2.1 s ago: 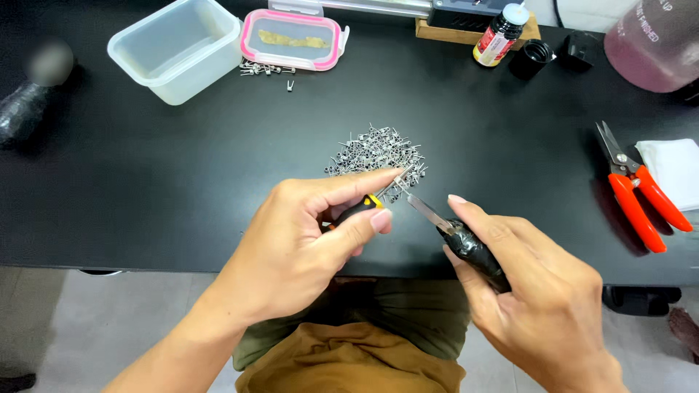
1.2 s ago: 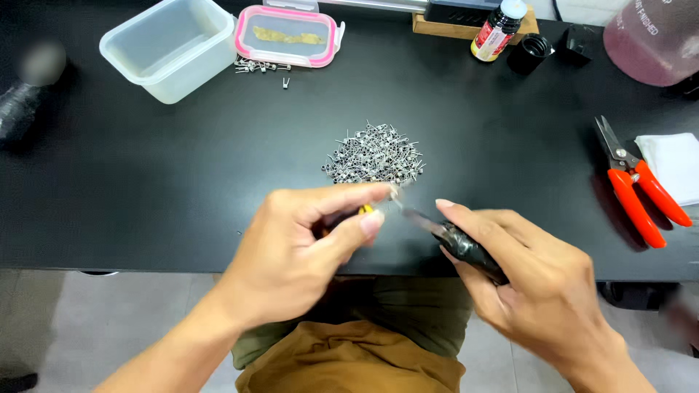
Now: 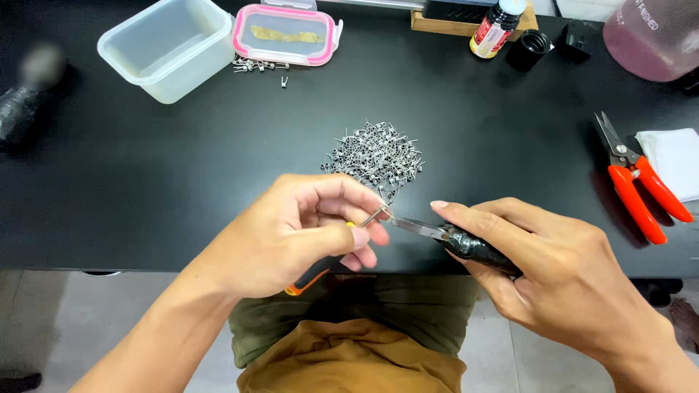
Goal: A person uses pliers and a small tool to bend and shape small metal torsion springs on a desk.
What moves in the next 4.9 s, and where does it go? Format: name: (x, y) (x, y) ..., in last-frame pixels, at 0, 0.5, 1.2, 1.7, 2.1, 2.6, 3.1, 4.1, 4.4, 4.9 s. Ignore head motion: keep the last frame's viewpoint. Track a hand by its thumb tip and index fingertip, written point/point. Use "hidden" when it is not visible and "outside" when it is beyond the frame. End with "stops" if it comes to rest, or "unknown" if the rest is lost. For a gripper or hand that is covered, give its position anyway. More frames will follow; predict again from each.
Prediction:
needle-nose pliers with black taped handles: (463, 243) (461, 245) (449, 270) (491, 266) (470, 280) (470, 279) (470, 279) (489, 277) (490, 281) (474, 294)
small black and yellow screwdriver: (346, 231) (349, 239) (318, 228) hidden hidden hidden hidden hidden hidden hidden
small metal torsion spring: (386, 212) (382, 215) (377, 206) (362, 235) (367, 266) (371, 266) (374, 268) (373, 282) stops
left hand: (365, 234)/(384, 219) (371, 212)/(378, 225) (364, 204)/(372, 209) (361, 246)/(360, 231) (368, 265)/(364, 255) (372, 264)/(368, 254) (375, 260)/(371, 256) (373, 263)/(365, 264) (373, 255)/(367, 262) (370, 262)/(364, 266)
right hand: (468, 251)/(444, 210) (464, 252)/(440, 213) (440, 288)/(429, 237) (463, 250)/(467, 222) (459, 260)/(418, 244) (460, 260)/(421, 241) (462, 256)/(418, 242) (465, 261)/(444, 231) (460, 264)/(440, 237) (460, 276)/(424, 252)

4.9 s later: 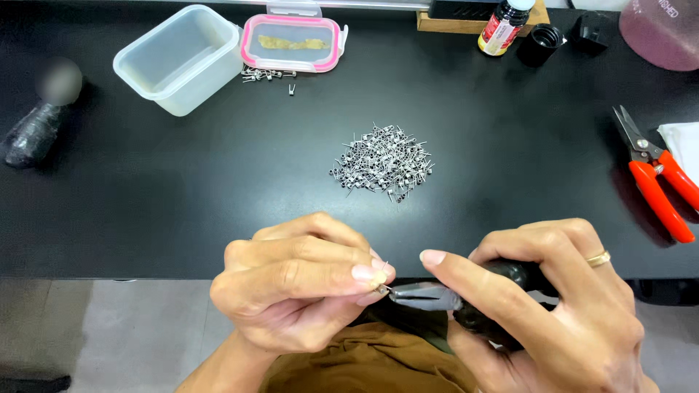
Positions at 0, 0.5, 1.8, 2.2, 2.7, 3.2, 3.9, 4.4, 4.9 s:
needle-nose pliers with black taped handles: (487, 300) (482, 302) (492, 297) (493, 302) (498, 304) (512, 281) (475, 243) (440, 291) (477, 256)
small black and yellow screwdriver: hidden hidden hidden hidden hidden hidden (385, 258) (354, 218) hidden
small metal torsion spring: (383, 288) (377, 298) (386, 299) (390, 303) (389, 306) (389, 299) (427, 251) (393, 219) (386, 183)
left hand: (379, 269)/(373, 274) (367, 276)/(364, 285) (390, 297)/(382, 289) (392, 299)/(387, 293) (389, 301)/(382, 297) (389, 295)/(381, 289) (402, 275)/(434, 258) (373, 238)/(394, 218) (376, 189)/(385, 182)
right hand: (473, 281)/(435, 258) (469, 275)/(430, 259) (481, 273)/(436, 262) (468, 276)/(436, 270) (489, 283)/(444, 267) (478, 269)/(459, 236) (422, 257)/(440, 226) (421, 286)/(395, 265) (479, 275)/(438, 216)

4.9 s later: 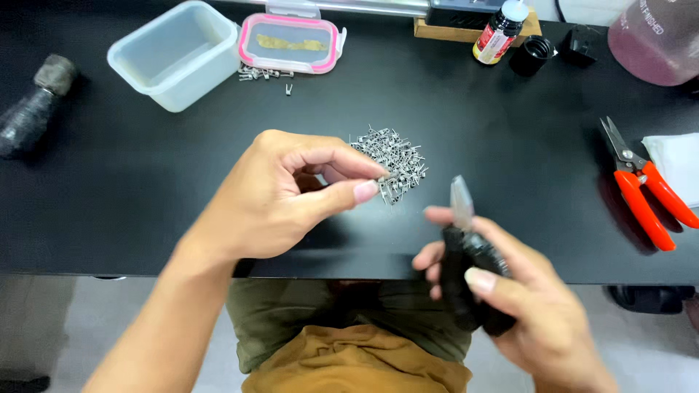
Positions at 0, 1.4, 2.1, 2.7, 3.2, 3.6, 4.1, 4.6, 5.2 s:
needle-nose pliers with black taped handles: (470, 258) (479, 272) (504, 290) (493, 280) (487, 280) (484, 277) (486, 273) (488, 275) (489, 238)
small metal torsion spring: (383, 183) (366, 271) (367, 272) (381, 291) (385, 294) (385, 292) (378, 284) (376, 284) (424, 253)
left hand: (374, 189)/(382, 182) (367, 270)/(359, 261) (371, 271)/(358, 263) (386, 289)/(376, 280) (387, 289)/(381, 282) (384, 282)/(379, 279) (381, 275)/(373, 273) (382, 273)/(370, 272) (406, 282)/(427, 252)
right hand: (472, 276)/(432, 217) (478, 246)/(430, 239) (503, 263)/(449, 238) (495, 252)/(437, 249) (485, 253)/(430, 252) (485, 250)/(428, 250) (490, 253)/(436, 247) (477, 254)/(433, 245) (431, 243)/(455, 230)

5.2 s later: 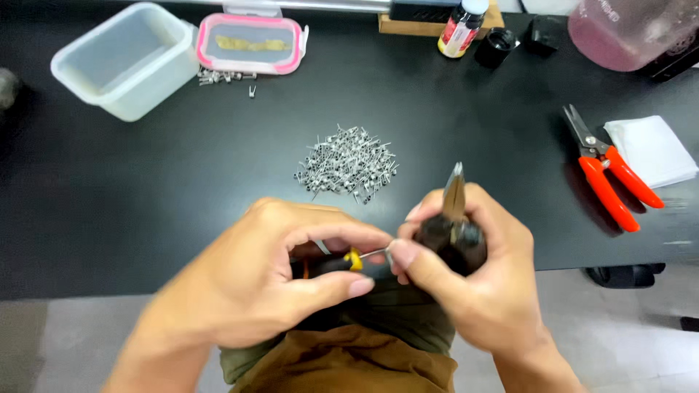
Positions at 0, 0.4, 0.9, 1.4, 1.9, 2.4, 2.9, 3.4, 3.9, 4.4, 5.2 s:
needle-nose pliers with black taped handles: (451, 233) (439, 239) (377, 291) (360, 292) (371, 311) (406, 252) (423, 243) (431, 248) (515, 207) stops
small black and yellow screwdriver: (349, 261) (352, 253) (310, 214) (313, 215) (305, 212) (323, 227) (326, 230) (301, 229) (229, 202) (251, 174) (269, 187)
small metal torsion spring: (389, 252) (391, 247) (344, 215) (348, 214) (338, 210) (355, 229) (360, 232) (332, 230) (285, 197) (285, 197) (288, 205)
left hand: (370, 285)/(390, 252) (362, 268)/(392, 249) (326, 234)/(343, 217) (324, 229)/(344, 220) (323, 231)/(340, 214) (340, 244)/(357, 230) (342, 251)/(363, 232) (312, 255)/(335, 232) (238, 215)/(277, 162) (265, 199)/(278, 163) (280, 205)/(304, 186)
right hand: (395, 242)/(417, 227) (387, 252)/(409, 226) (368, 292)/(341, 267) (353, 285)/(324, 270) (361, 311)/(333, 293) (407, 248)/(381, 228) (404, 243)/(401, 218) (370, 256)/(407, 223) (495, 200)/(501, 190) (491, 205)/(495, 189) (492, 205)/(496, 191)

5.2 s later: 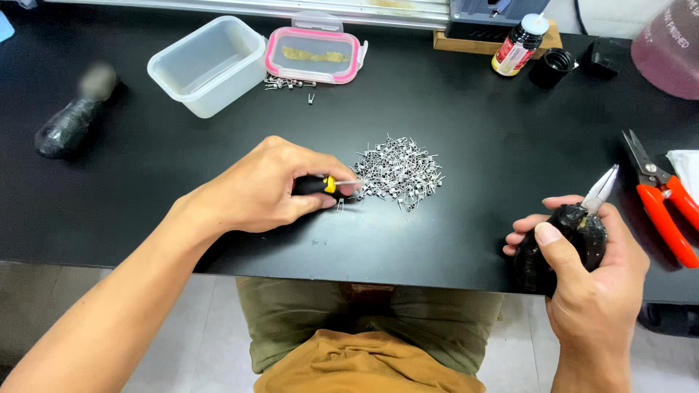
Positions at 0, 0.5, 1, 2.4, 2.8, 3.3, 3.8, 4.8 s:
small black and yellow screwdriver: (325, 184) (326, 194) (319, 178) (300, 200) (303, 200) (303, 186) (299, 184) (266, 120)
small metal torsion spring: (341, 203) (340, 212) hidden (325, 209) (324, 215) (258, 89) stops
left hand: (333, 202)/(358, 186) (338, 212)/(358, 200) (343, 191)/(352, 175) (312, 209)/(333, 193) (313, 215)/(334, 201) (316, 200)/(332, 182) (315, 195)/(325, 177) (289, 137)/(274, 108)

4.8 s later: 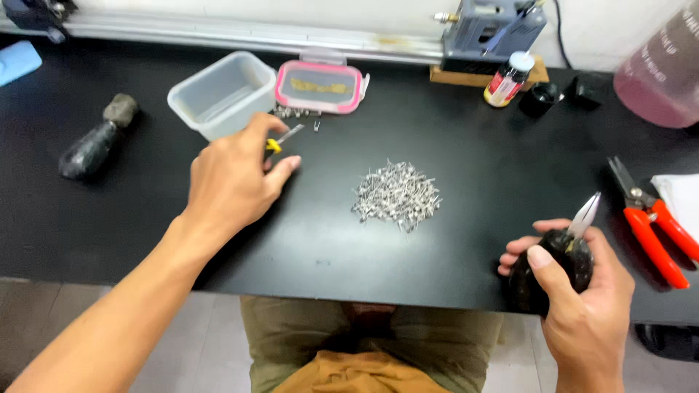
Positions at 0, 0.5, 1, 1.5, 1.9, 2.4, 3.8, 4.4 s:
needle-nose pliers with black taped handles: (559, 253) (510, 224) (521, 228) (521, 228) (521, 228) (521, 228) (454, 262) (468, 275)
small black and yellow screwdriver: (272, 146) (324, 232) (354, 233) (389, 265) (395, 275) (392, 265) (379, 230) (378, 239)
small metal torsion spring: hidden hidden hidden (443, 252) (432, 267) (424, 257) (403, 206) (408, 222)
left hand: (293, 162)/(279, 136) (334, 242)/(349, 232) (366, 241)/(379, 233) (402, 279)/(412, 269) (409, 288)/(424, 283) (403, 279)/(427, 259) (388, 240)/(410, 200) (390, 245)/(403, 209)
right hand: (534, 247)/(539, 232) (483, 232)/(493, 196) (406, 245)/(410, 242) (440, 258)/(440, 244) (434, 268)/(425, 265) (506, 263)/(502, 198) (446, 258)/(448, 221) (464, 277)/(456, 239)

